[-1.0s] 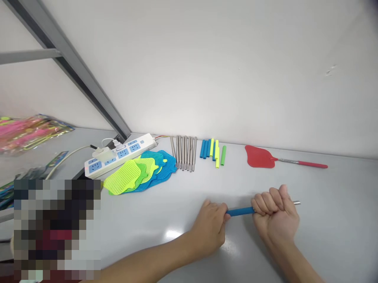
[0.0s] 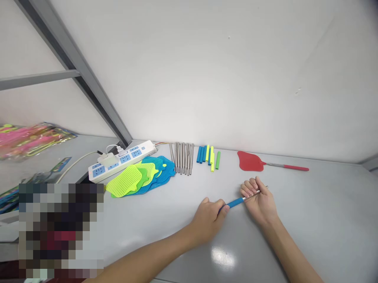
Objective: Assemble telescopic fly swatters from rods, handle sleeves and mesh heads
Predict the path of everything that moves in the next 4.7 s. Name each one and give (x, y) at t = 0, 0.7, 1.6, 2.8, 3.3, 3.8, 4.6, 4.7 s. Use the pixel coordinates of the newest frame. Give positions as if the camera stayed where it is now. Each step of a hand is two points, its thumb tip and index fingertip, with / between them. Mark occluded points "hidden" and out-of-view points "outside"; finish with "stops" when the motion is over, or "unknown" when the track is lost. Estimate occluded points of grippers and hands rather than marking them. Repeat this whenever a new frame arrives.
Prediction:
blue handle sleeve: (233, 204) (233, 206) (231, 208) (235, 207) (234, 205) (228, 198) (237, 205) (236, 213)
telescopic metal rod: (255, 194) (254, 195) (250, 195) (255, 197) (256, 194) (238, 176) (232, 172) (224, 177)
left hand: (227, 205)/(223, 216) (228, 209)/(224, 218) (224, 210)/(222, 224) (227, 208)/(223, 222) (226, 205)/(225, 220) (225, 203)/(226, 216) (215, 187)/(220, 187) (210, 181)/(217, 178)
right hand: (256, 179)/(258, 190) (254, 180)/(257, 190) (251, 181)/(254, 189) (256, 184)/(259, 194) (255, 182)/(257, 191) (229, 191)/(223, 187) (234, 190)/(226, 187) (230, 193)/(221, 192)

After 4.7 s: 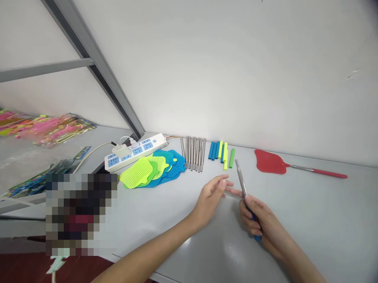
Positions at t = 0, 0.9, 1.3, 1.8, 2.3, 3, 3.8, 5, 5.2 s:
blue handle sleeve: (253, 219) (241, 239) (241, 234) (242, 228) (242, 229) (242, 227) (242, 226) (247, 225) (250, 245)
telescopic metal rod: (241, 178) (224, 199) (226, 192) (227, 188) (228, 188) (229, 187) (229, 186) (233, 170) (235, 172)
blue mesh swatter head: (168, 160) (168, 160) (168, 160) (168, 160) (168, 160) (168, 160) (174, 160) (226, 185) (226, 187)
left hand: (225, 181)/(232, 178) (218, 178)/(222, 188) (217, 176)/(223, 183) (175, 163)/(177, 159) (174, 160)/(178, 160) (174, 163)/(176, 159) (178, 161)/(181, 159) (232, 213)/(246, 211) (240, 222)/(252, 220)
right hand: (247, 196)/(235, 193) (232, 209)/(225, 227) (234, 206)/(224, 218) (235, 202)/(223, 211) (235, 203)/(224, 212) (236, 201)/(226, 208) (237, 200)/(228, 208) (240, 201)/(243, 221) (246, 200)/(244, 220)

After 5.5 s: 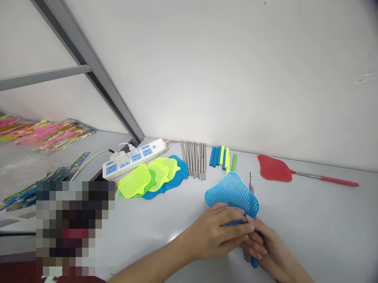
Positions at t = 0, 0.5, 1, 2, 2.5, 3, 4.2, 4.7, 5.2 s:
blue handle sleeve: (253, 259) (260, 249) (253, 244) (254, 250) (254, 251) (253, 253) (249, 270) (247, 279) (248, 282)
telescopic metal rod: (252, 184) (257, 180) (247, 189) (227, 207) (227, 208) (226, 210) (225, 217) (225, 222) (226, 221)
blue mesh swatter head: (232, 197) (238, 195) (231, 201) (195, 171) (196, 171) (201, 168) (206, 173) (207, 180) (210, 180)
left hand: (244, 237)/(258, 229) (220, 192)/(229, 188) (229, 203)/(236, 197) (194, 174)/(198, 172) (198, 175)/(200, 171) (209, 179)/(213, 177) (212, 181)/(218, 184) (215, 185)/(225, 195) (218, 186)/(231, 201)
right hand: (247, 216)/(249, 228) (254, 209)/(261, 225) (243, 216)/(248, 238) (240, 222)/(229, 233) (240, 223)/(228, 235) (238, 222)/(233, 241) (234, 227)/(228, 237) (232, 225)/(234, 250) (231, 223)/(237, 251)

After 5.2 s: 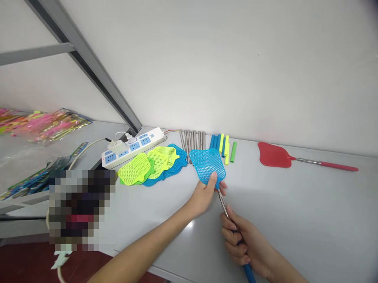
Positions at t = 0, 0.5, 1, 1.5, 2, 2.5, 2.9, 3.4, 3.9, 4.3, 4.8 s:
blue handle sleeve: (243, 256) (245, 252) (247, 249) (252, 250) (253, 243) (241, 240) (243, 245) (246, 246) (277, 208) (284, 213) (293, 217)
telescopic metal rod: (223, 204) (224, 203) (225, 204) (227, 204) (226, 201) (220, 200) (221, 201) (222, 203) (235, 189) (241, 197) (246, 203)
blue mesh swatter head: (208, 167) (208, 165) (207, 167) (206, 168) (205, 164) (200, 159) (202, 161) (202, 163) (191, 172) (194, 181) (197, 188)
left hand: (216, 172)/(229, 186) (217, 173)/(227, 188) (217, 173)/(228, 191) (215, 174)/(229, 193) (215, 177)/(228, 188) (208, 169)/(217, 181) (213, 172)/(223, 189) (211, 173)/(224, 190) (213, 174)/(219, 188) (223, 183)/(223, 201) (229, 190)/(226, 209)
right hand: (229, 206)/(233, 230) (231, 204)/(235, 228) (231, 206)/(240, 230) (231, 208)/(241, 228) (231, 203)/(230, 217) (228, 205)/(229, 227) (228, 205)/(233, 229) (231, 205)/(235, 229) (247, 192)/(247, 207) (251, 190)/(241, 196) (249, 191)/(243, 201)

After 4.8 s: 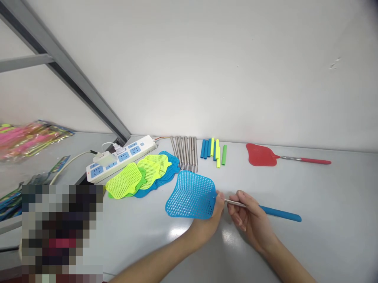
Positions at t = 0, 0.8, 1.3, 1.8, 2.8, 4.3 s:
blue handle sleeve: (280, 214) (295, 207) (306, 203) (302, 203) (293, 200) (282, 203)
telescopic metal rod: (239, 204) (242, 196) (244, 192) (244, 195) (231, 202) (216, 207)
blue mesh swatter head: (191, 195) (183, 187) (175, 182) (177, 188) (150, 210) (132, 219)
left hand: (221, 194)/(221, 213) (214, 185)/(210, 201) (205, 178)/(202, 197) (206, 183)/(209, 200) (225, 193)/(217, 211) (232, 198)/(225, 216)
right hand: (240, 193)/(235, 203) (255, 188)/(254, 199) (264, 186)/(266, 196) (254, 182)/(254, 195) (248, 187)/(253, 200) (240, 192)/(239, 206)

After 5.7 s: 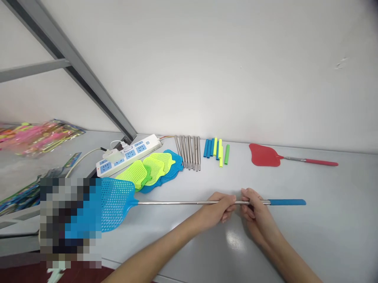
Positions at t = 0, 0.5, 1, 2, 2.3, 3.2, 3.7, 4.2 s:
blue handle sleeve: (288, 202) (312, 197) (321, 193) (310, 201) (311, 203) (317, 201) (332, 196) (327, 197)
telescopic metal rod: (204, 203) (212, 193) (217, 195) (204, 201) (208, 201) (219, 194) (210, 193) (212, 192)
blue mesh swatter head: (105, 206) (103, 193) (104, 199) (76, 208) (89, 204) (82, 194) (79, 196) (94, 190)
left hand: (234, 196)/(227, 211) (228, 188)/(218, 200) (226, 188)/(216, 202) (235, 192)/(224, 210) (234, 193)/(224, 211) (230, 189)/(218, 202) (228, 188)/(215, 202) (224, 186)/(214, 203)
right hand: (244, 189)/(249, 203) (264, 182)/(272, 194) (277, 180)/(284, 192) (246, 188)/(254, 203) (247, 189)/(252, 203) (264, 182)/(265, 194) (277, 178)/(278, 193) (273, 179)/(275, 194)

